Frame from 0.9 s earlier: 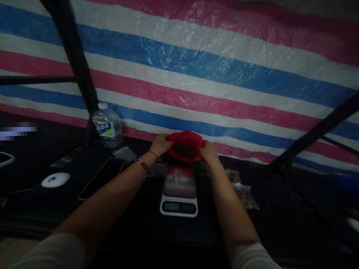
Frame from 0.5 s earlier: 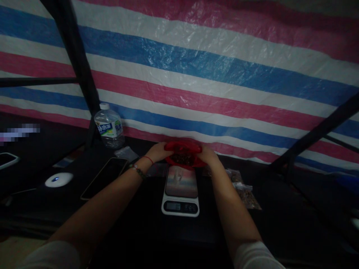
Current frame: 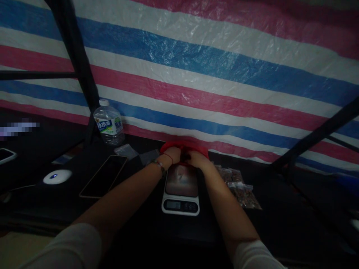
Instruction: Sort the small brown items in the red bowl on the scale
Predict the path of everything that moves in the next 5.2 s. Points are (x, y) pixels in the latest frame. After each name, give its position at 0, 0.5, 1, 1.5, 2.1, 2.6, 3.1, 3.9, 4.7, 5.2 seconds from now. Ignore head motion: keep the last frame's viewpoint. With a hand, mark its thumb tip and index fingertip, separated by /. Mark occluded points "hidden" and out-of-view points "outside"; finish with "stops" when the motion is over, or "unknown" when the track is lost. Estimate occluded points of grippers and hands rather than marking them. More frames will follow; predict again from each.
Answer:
handful of small brown items: hidden (180, 153) (179, 160) (178, 155) (177, 154) (176, 153) stops
left hand: (182, 157)/(183, 158) (182, 155)/(183, 156) (183, 167)/(185, 165) (180, 158)/(183, 152) (181, 158)/(183, 153) (180, 156)/(181, 151) (178, 154)/(179, 146) (180, 156)/(181, 152) (180, 156)/(181, 153) (179, 153)/(179, 147)
right hand: (187, 161)/(184, 157) (184, 161)/(183, 154) (183, 161)/(179, 160) (185, 158)/(181, 158) (181, 155)/(178, 151) (181, 149)/(177, 148) (178, 162)/(175, 161) (186, 160)/(182, 160) (184, 150)/(177, 147) (185, 155)/(180, 153)

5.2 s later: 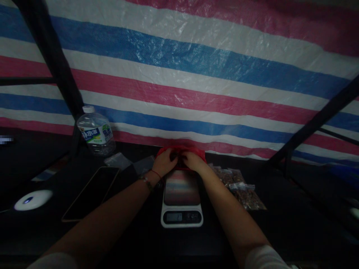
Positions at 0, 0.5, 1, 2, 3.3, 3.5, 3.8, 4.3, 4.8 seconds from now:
right hand: (183, 159)/(177, 158) (185, 162)/(180, 162) (182, 156)/(174, 156) (183, 156)/(177, 154) (177, 167)/(173, 167) (182, 163)/(177, 163) (181, 167)/(177, 168) (184, 158)/(178, 155) (179, 154)/(177, 151)

